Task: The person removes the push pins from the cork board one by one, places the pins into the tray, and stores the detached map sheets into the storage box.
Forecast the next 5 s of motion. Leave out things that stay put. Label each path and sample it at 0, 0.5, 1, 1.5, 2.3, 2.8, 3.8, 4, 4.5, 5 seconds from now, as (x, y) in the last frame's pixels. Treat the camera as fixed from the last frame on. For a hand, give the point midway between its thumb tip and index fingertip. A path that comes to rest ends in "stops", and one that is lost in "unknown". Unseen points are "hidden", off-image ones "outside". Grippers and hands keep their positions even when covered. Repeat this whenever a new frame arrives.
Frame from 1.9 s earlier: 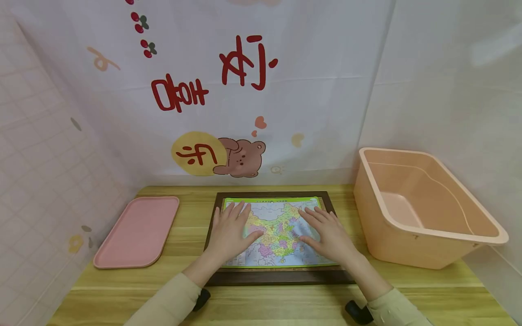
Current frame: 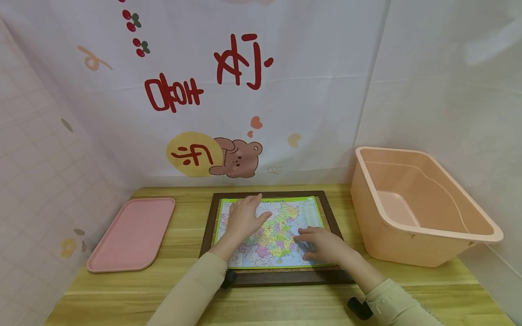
left hand: (267, 204) (267, 200) (270, 196) (269, 191) (268, 193) (269, 195) (269, 200) stops

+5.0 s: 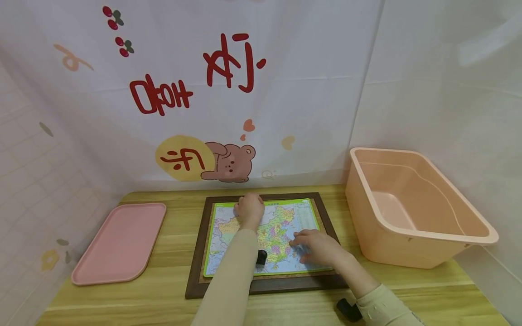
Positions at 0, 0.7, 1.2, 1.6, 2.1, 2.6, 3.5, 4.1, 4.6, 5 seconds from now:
small push pin: hidden hidden hidden hidden hidden hidden hidden (263, 204) (259, 206) (239, 204)
left hand: (262, 206) (262, 207) (261, 206) (261, 207) (260, 207) (260, 207) (261, 206) (262, 205) (257, 207) (238, 206)

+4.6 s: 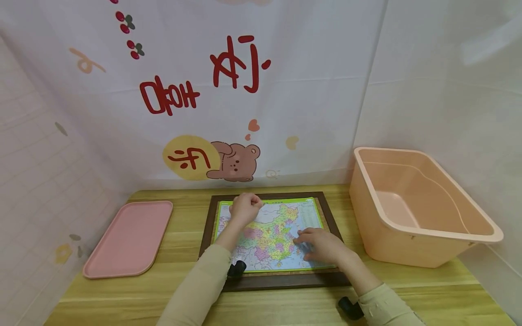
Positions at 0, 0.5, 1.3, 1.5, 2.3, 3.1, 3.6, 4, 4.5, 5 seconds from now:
small push pin: (263, 204) (244, 202) (199, 208) (186, 208) (155, 217) (149, 227) hidden hidden hidden hidden
left hand: (262, 205) (243, 203) (197, 209) (184, 209) (150, 221) (144, 230) (142, 237) stops

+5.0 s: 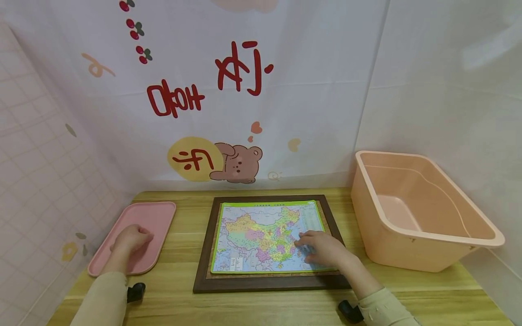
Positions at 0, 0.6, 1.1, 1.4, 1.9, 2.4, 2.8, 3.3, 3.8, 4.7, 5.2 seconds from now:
left hand: (147, 238) (147, 236) (153, 238) (160, 238) (171, 236) (183, 233) (193, 235) (201, 238) (203, 241) (204, 246) (204, 246)
right hand: (301, 255) (301, 255) (302, 254) (304, 252) (309, 244) (317, 232) (320, 228) (323, 226) stops

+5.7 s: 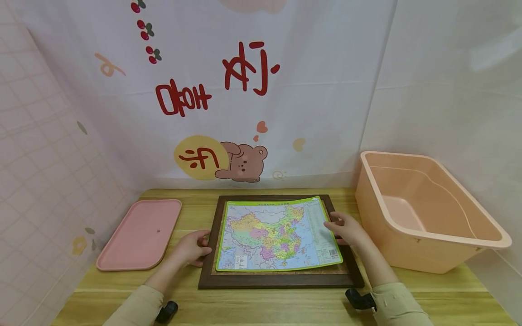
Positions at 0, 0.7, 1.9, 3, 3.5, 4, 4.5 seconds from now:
green-bordered map of China: (277, 235) (277, 233) (279, 224) (280, 204) (286, 192) (308, 175) (346, 163)
right hand: (330, 220) (327, 222) (332, 214) (339, 201) (352, 190) (380, 182) (418, 175)

